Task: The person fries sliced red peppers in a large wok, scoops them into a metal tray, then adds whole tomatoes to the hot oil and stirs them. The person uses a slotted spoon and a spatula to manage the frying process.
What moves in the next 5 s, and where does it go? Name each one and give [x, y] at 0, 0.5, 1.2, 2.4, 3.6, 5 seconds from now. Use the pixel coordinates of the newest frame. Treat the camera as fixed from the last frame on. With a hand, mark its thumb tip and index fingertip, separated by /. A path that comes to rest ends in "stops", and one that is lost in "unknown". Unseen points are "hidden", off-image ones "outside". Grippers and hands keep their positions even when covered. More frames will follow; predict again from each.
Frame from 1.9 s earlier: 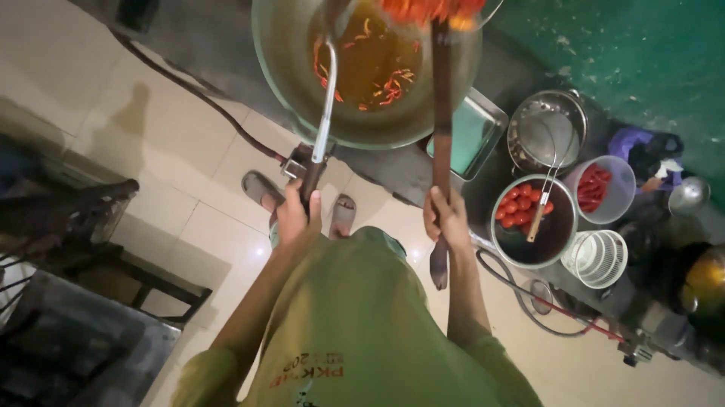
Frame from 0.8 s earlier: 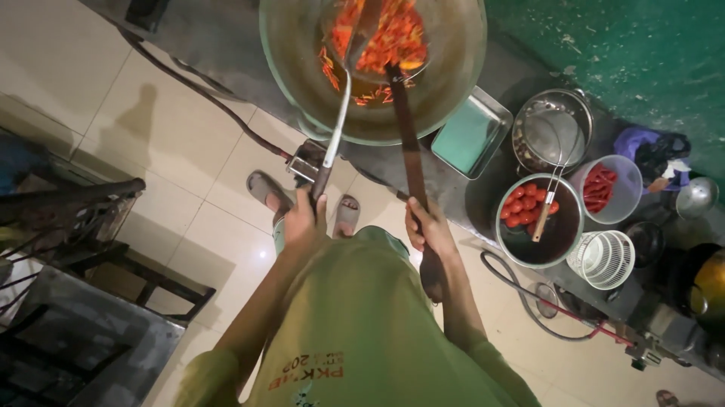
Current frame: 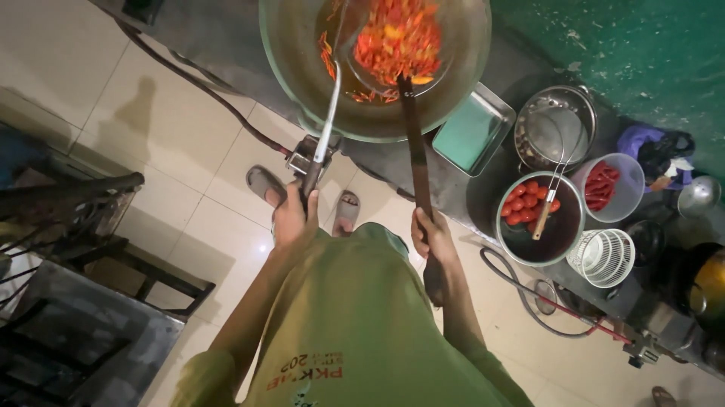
metal spatula with dark handle: [335, 90] [325, 96] [343, 84] [496, 113] [517, 112] [512, 81]
large wire skimmer with long wooden handle: [412, 124] [481, 139] [494, 192] [466, 187] [465, 194] [479, 201]
bunch of fried sliced red peppers: [399, 41] [481, 59] [497, 130] [470, 129] [471, 127] [467, 136]
left hand: [315, 194]/[303, 188] [313, 181]/[303, 174] [325, 171]/[315, 166] [440, 163]/[432, 155] [472, 165]/[462, 153] [472, 115]/[463, 112]
right hand: [418, 209]/[414, 224] [462, 242]/[454, 250] [465, 243]/[463, 245] [431, 263]/[451, 244] [425, 277]/[444, 263] [447, 275]/[461, 261]

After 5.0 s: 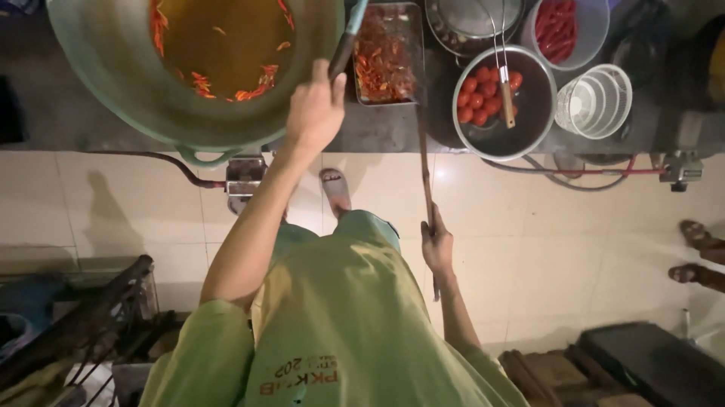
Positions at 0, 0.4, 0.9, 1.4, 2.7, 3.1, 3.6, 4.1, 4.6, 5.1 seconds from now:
metal spatula with dark handle: [359, 11] [192, 25] [100, 83] [48, 98] [52, 80] [60, 88] [29, 98] [12, 75] [34, 80] [55, 83]
large wire skimmer with long wooden handle: [423, 136] [455, 101] [343, 42] [227, 96] [269, 77] [303, 102] [196, 129] [198, 122] [247, 79] [268, 48]
left hand: [340, 74]/[333, 72] [197, 112]/[191, 113] [123, 168]/[125, 173] [79, 188]/[81, 182] [73, 175]/[71, 170] [78, 179]/[76, 172] [58, 189]/[57, 181] [47, 175]/[45, 169] [64, 178]/[63, 170] [78, 177]/[79, 171]
right hand: [426, 224]/[435, 203] [468, 228]/[455, 213] [367, 116]/[377, 118] [278, 168]/[281, 182] [302, 166]/[302, 180] [349, 191]/[355, 215] [251, 207]/[249, 220] [266, 193]/[253, 200] [285, 163]/[284, 176] [301, 149]/[309, 165]

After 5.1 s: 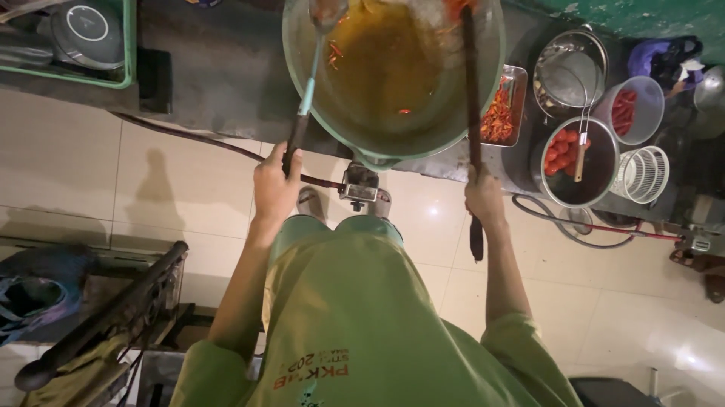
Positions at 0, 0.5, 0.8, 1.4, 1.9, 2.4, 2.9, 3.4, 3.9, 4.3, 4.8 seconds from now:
metal spatula with dark handle: [314, 70] [296, 76] [285, 75] [295, 68] [297, 76] [292, 85] [281, 74] [302, 75] [303, 75] [312, 84] [305, 81]
large wire skimmer with long wooden handle: [472, 79] [394, 108] [378, 117] [457, 85] [468, 111] [396, 132] [372, 130] [413, 144] [469, 123] [435, 126] [394, 131]
left hand: [300, 151]/[292, 146] [288, 157]/[283, 152] [281, 158]/[275, 151] [288, 153]/[282, 148] [290, 157]/[284, 152] [285, 165]/[279, 158] [280, 163]/[275, 155] [295, 158]/[289, 152] [296, 158]/[290, 153] [300, 161]/[296, 159] [297, 161]/[290, 156]
right hand: [473, 163]/[470, 177] [415, 179]/[408, 191] [404, 194]/[394, 205] [467, 192]/[451, 202] [480, 200]/[472, 212] [426, 205]/[420, 218] [412, 212]/[401, 221] [435, 217]/[427, 220] [469, 208]/[459, 217] [456, 200]/[451, 210] [422, 218]/[410, 229]

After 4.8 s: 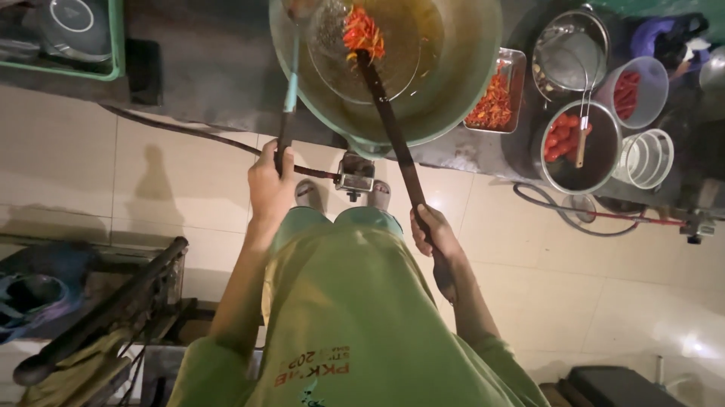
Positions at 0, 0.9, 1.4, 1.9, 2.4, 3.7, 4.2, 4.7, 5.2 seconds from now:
metal spatula with dark handle: [294, 66] [306, 48] [307, 50] [333, 55] [369, 53] [460, 79] [425, 82] [442, 76] [571, 56]
large wire skimmer with long wooden handle: [387, 116] [397, 109] [439, 116] [448, 99] [462, 92] [513, 122] [584, 96] [516, 124] [566, 143]
left hand: [288, 149]/[282, 144] [301, 140]/[293, 133] [299, 139]/[293, 135] [316, 141]/[312, 136] [341, 151]/[334, 139] [427, 173]/[419, 164] [421, 187]/[419, 172] [432, 168]/[423, 160] [527, 111]/[515, 102]
right hand: [418, 205]/[407, 217] [428, 182]/[422, 186] [449, 192]/[436, 199] [455, 206]/[440, 215] [465, 209]/[448, 218] [522, 230]/[505, 239] [580, 186]/[556, 198] [537, 218]/[525, 228] [554, 226]/[552, 209]

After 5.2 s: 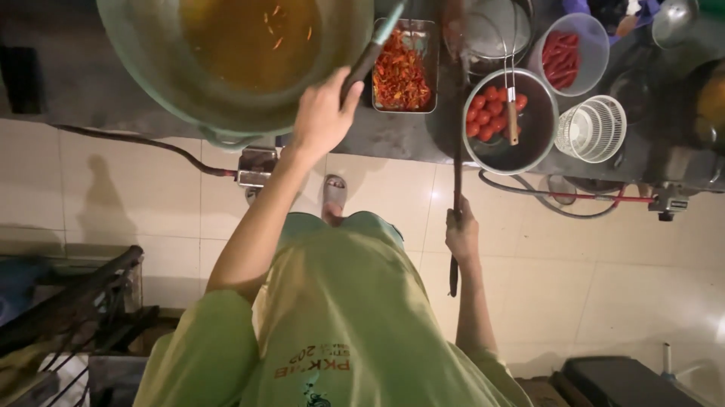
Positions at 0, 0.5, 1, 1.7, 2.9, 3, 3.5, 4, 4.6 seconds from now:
metal spatula with dark handle: [395, 14] [418, 14] [411, 14] [404, 57] [386, 44] [382, 59] [448, 77] [526, 67] [492, 54]
large wire skimmer with long wooden handle: [458, 119] [420, 128] [414, 130] [413, 136] [460, 130] [456, 133] [600, 88] [652, 121] [621, 91]
small fine-mesh strainer with short wooden handle: [505, 61] [505, 61] [505, 61] [505, 61] [505, 61] [505, 61] [505, 61] [505, 61] [518, 45]
left hand: [359, 84]/[355, 75] [390, 69]/[383, 70] [386, 80]/[373, 84] [378, 100]/[367, 102] [377, 136]/[360, 140] [375, 149]/[360, 159] [479, 143]/[461, 149] [517, 126]/[511, 121] [505, 133]/[497, 132]
right hand: [452, 212]/[453, 194] [430, 221]/[436, 193] [419, 226]/[429, 200] [423, 232]/[432, 206] [442, 238]/[439, 228] [445, 232]/[445, 229] [592, 195]/[594, 205] [644, 222]/[637, 199] [627, 194]/[616, 174]

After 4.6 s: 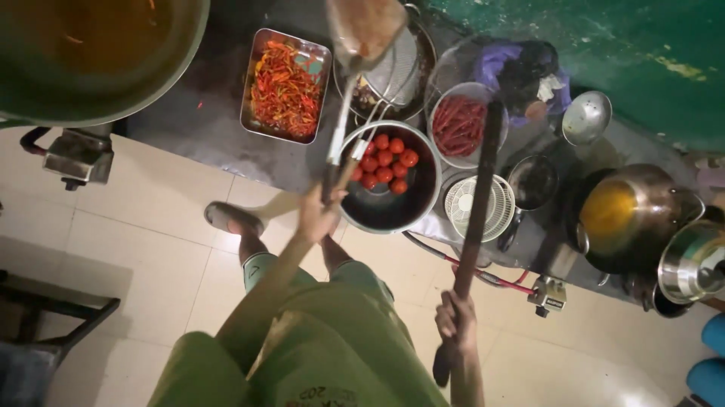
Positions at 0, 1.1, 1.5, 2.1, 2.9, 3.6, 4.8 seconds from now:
metal spatula with dark handle: [346, 104] [351, 135] [340, 109] outside outside outside outside
large wire skimmer with long wooden handle: [485, 181] [404, 155] [394, 151] stops
small fine-mesh strainer with short wooden handle: [382, 102] [386, 130] [364, 97] outside outside [111, 44] [60, 79]
left hand: [343, 194]/[340, 189] [341, 234]/[333, 224] [323, 215]/[324, 204] [24, 189]/[5, 175] outside outside outside
right hand: [451, 295]/[454, 268] [386, 209]/[376, 202] [344, 185]/[341, 173] [185, 61]/[185, 48] [128, 48]/[144, 62] [130, 115]/[125, 124] [102, 153]/[113, 164]

